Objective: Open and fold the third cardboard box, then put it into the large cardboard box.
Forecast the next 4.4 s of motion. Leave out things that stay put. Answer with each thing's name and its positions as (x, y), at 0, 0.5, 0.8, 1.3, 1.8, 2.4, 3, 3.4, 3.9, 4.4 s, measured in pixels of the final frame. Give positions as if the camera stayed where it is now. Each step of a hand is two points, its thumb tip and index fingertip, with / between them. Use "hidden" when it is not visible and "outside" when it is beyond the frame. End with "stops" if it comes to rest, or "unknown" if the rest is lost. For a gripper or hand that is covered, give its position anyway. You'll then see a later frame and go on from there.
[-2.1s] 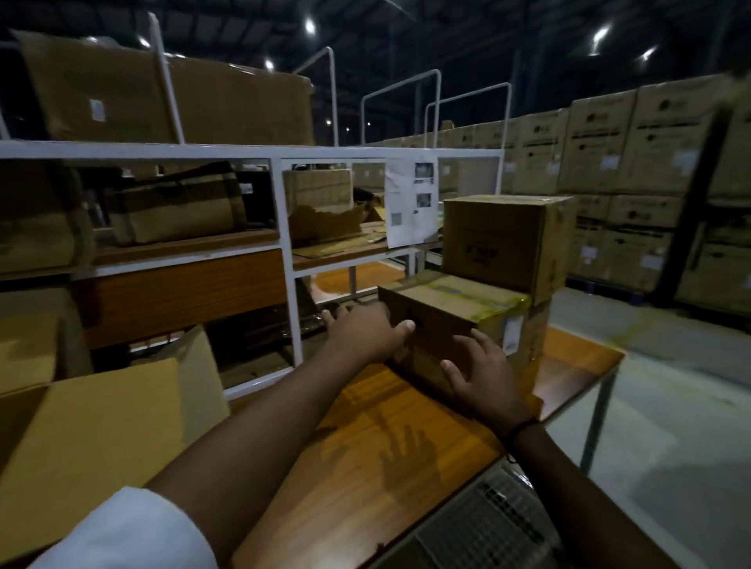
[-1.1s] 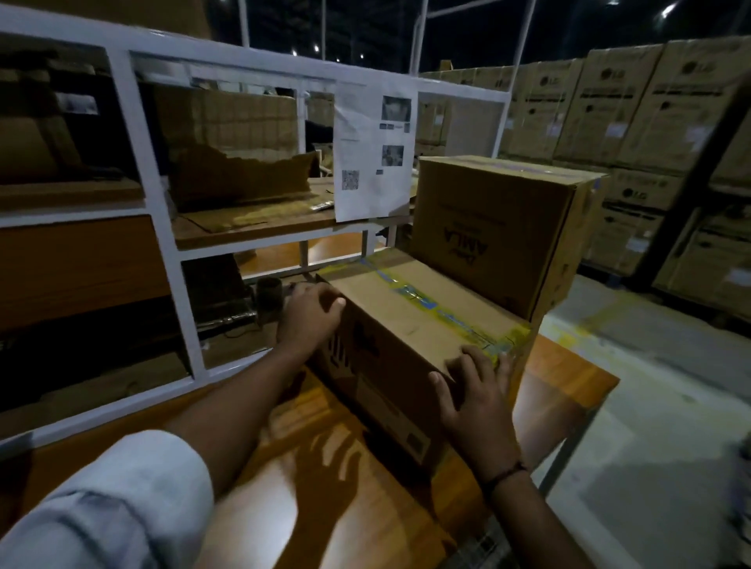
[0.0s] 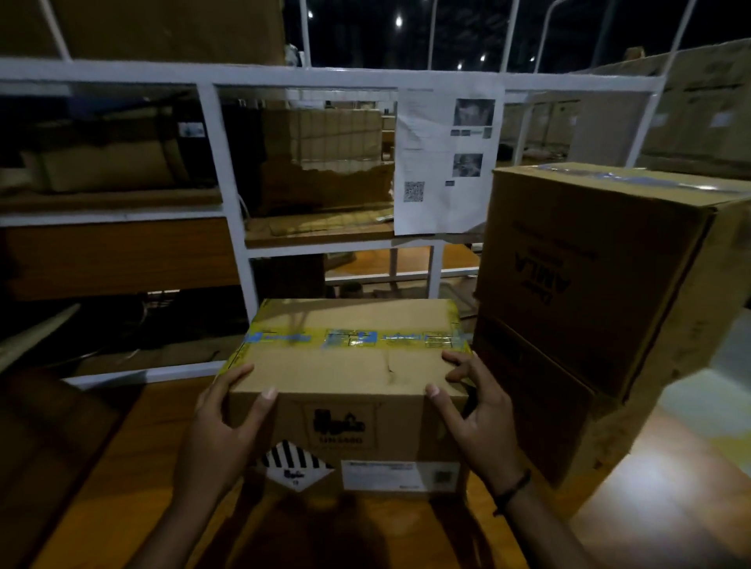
small cardboard box with yellow tape: (350, 393) (309, 399) (300, 403) (286, 411) (270, 412) (271, 418) (256, 445) (261, 441) (258, 441) (270, 434)
left hand: (270, 392)/(253, 361) (223, 407)/(205, 375) (224, 415)/(196, 372) (204, 436)/(146, 389) (184, 412)/(179, 381) (183, 438)/(159, 392) (164, 388)/(141, 351) (224, 366)/(212, 345) stops
right hand: (432, 386)/(444, 367) (385, 390)/(402, 364) (382, 408)/(395, 375) (375, 425)/(416, 365) (356, 399)/(362, 374) (363, 449)/(414, 393) (337, 375)/(369, 339) (289, 396)/(298, 375) (367, 344)/(367, 320) (369, 364)/(393, 377)

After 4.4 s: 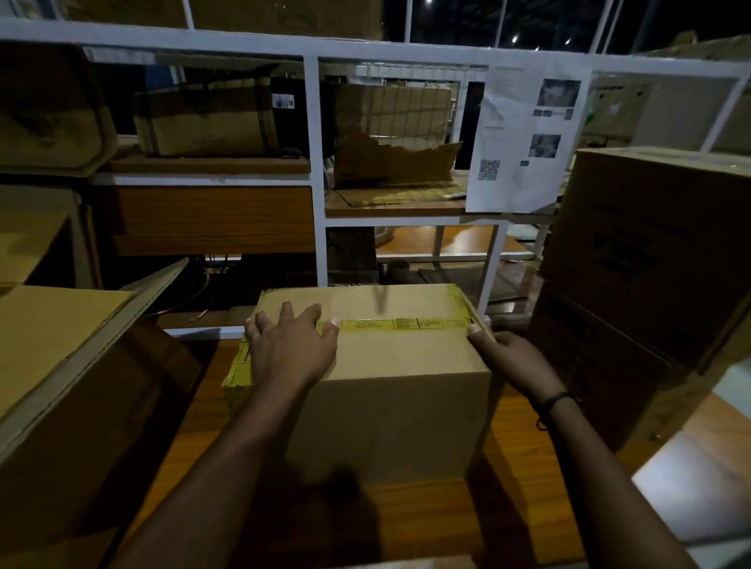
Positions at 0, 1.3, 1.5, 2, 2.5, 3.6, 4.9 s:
small cardboard box with yellow tape: (370, 381) (384, 373) (384, 372) (380, 372) (381, 373) (381, 377) (375, 383)
left hand: (334, 316)/(314, 299) (351, 394)/(346, 357) (348, 411)/(339, 364) (335, 407)/(314, 361) (330, 410)/(305, 362) (324, 386)/(306, 331) (325, 353)/(324, 329)
right hand: (466, 324)/(477, 340) (377, 409)/(367, 364) (359, 428)/(357, 358) (390, 413)/(393, 362) (406, 414)/(409, 363) (361, 419)/(349, 361) (359, 428)/(344, 384)

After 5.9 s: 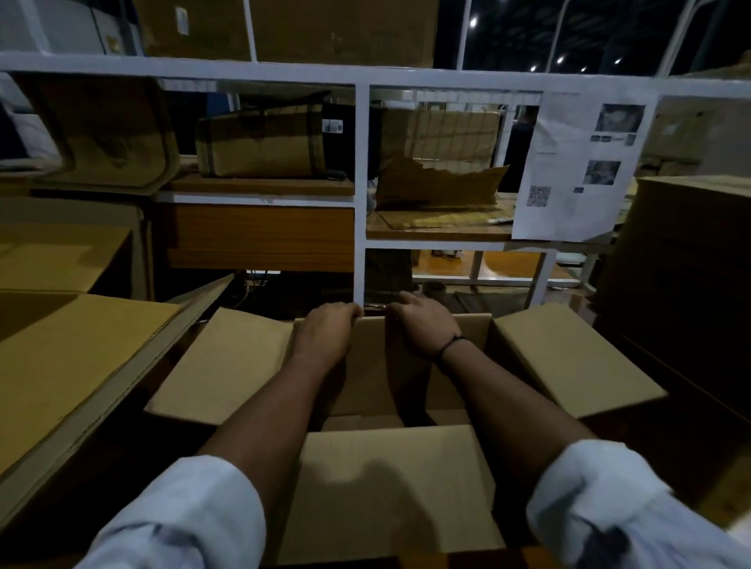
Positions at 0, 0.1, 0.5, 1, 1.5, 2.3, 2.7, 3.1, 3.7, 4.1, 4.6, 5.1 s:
small cardboard box with yellow tape: (393, 417) (391, 417) (392, 420) (391, 418) (407, 416) (396, 390) (396, 401) (393, 396) (395, 391) (416, 370) (452, 249) (368, 160)
left hand: (350, 324)/(361, 308) (350, 326)/(360, 310) (336, 319)/(342, 312) (338, 320)/(340, 314) (389, 386)/(393, 383) (347, 382)/(348, 377) (277, 332)/(263, 313) (320, 391)/(281, 329) (335, 441)/(303, 362) (331, 385)/(297, 295) (339, 251)/(313, 113) (211, 168)/outside
right hand: (397, 324)/(388, 306) (396, 322)/(389, 306) (424, 317)/(422, 306) (437, 317)/(436, 314) (408, 436)/(407, 425) (379, 494)/(392, 393) (459, 320)/(463, 306) (429, 358)/(452, 311) (446, 415)/(469, 357) (462, 373)/(489, 297) (503, 278)/(549, 172) (432, 200)/(490, 69)

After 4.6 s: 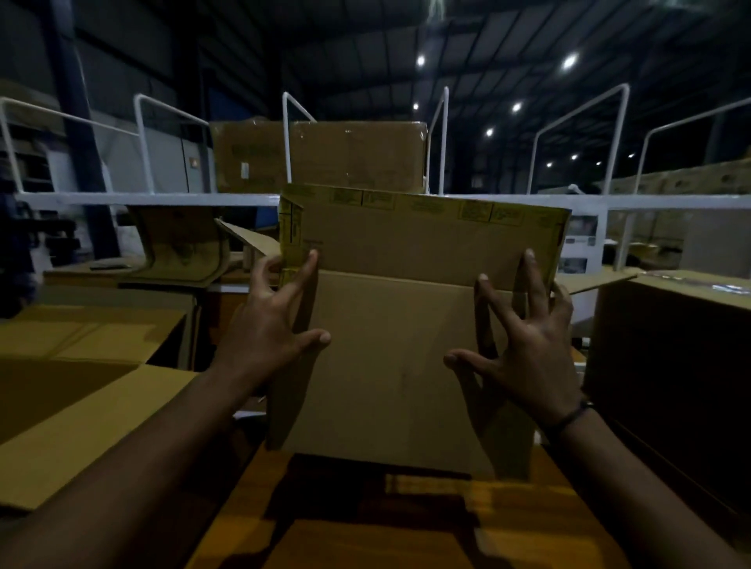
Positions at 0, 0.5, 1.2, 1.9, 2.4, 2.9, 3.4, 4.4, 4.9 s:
small cardboard box with yellow tape: (411, 334) (344, 276) (17, 290) outside outside outside outside outside outside
left hand: (330, 334)/(313, 247) (247, 282)/(214, 173) outside outside outside outside outside outside outside
right hand: (453, 357)/(482, 279) (389, 300)/(424, 220) (85, 313)/(118, 228) outside outside outside outside outside outside

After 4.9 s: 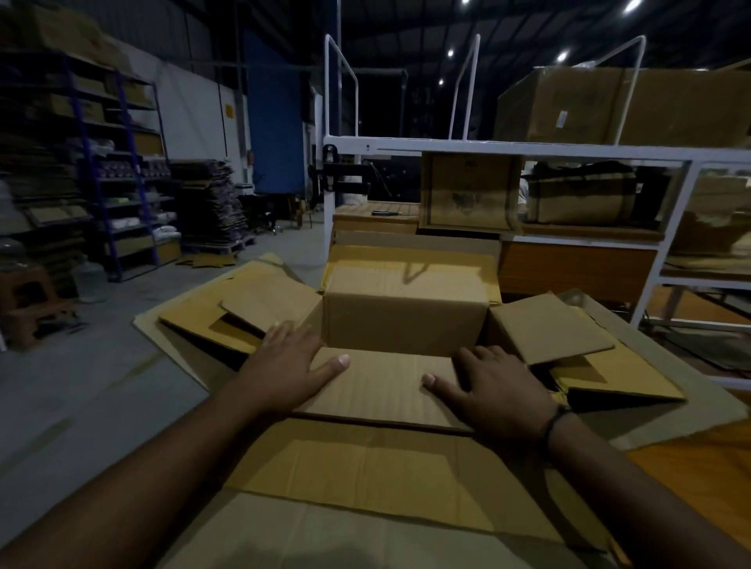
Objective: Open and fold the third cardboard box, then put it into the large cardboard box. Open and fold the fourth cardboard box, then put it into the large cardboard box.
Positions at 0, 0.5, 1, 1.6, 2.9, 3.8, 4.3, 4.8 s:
small cardboard box with yellow tape: (405, 358) (404, 350) (402, 348) (400, 355) (399, 347) (416, 336) stops
left hand: (346, 355)/(327, 343) (343, 338)/(307, 312) (403, 317)/(395, 285) (398, 333)/(393, 291) (364, 332)/(336, 323) (436, 306)/(408, 306) (647, 281)/(620, 275) outside
right hand: (426, 377)/(452, 369) (461, 348)/(488, 348) (406, 321)/(422, 294) (415, 331)/(438, 299) (399, 333)/(421, 321) (466, 312)/(481, 289) (658, 292)/(678, 277) outside

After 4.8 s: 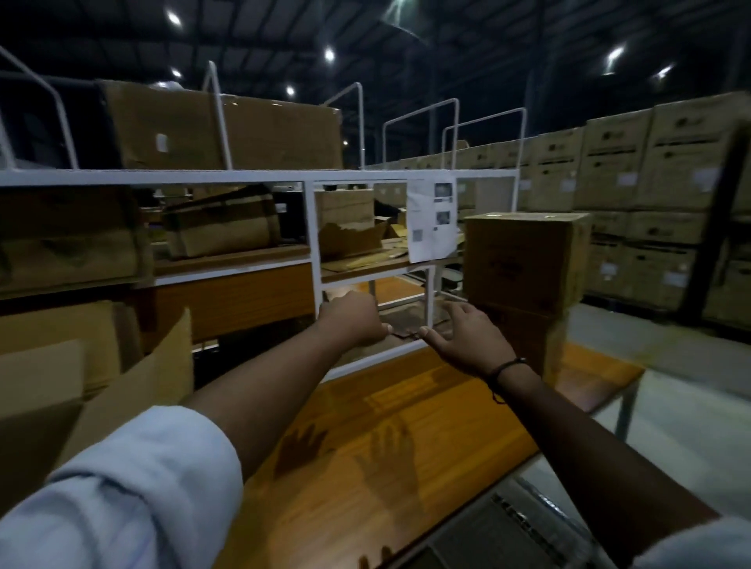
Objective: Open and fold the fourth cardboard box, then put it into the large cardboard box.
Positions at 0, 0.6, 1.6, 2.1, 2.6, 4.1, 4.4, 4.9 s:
Dabur Amla cardboard box: (526, 260) (526, 260) (518, 259) (505, 250) (479, 263) (423, 350) (409, 354) (406, 356)
left hand: (393, 328)/(371, 323) (467, 337)/(452, 330) (470, 290)/(459, 275) (460, 284)/(444, 272) (429, 299)/(405, 286) (363, 352)/(325, 338) (392, 340)/(376, 331) (389, 338)/(372, 332)
right hand: (418, 327)/(440, 302) (508, 331)/(529, 311) (539, 301)/(569, 288) (537, 293)/(558, 276) (511, 318)/(524, 295) (435, 322)/(438, 316) (414, 338)/(416, 326) (429, 324)/(424, 300)

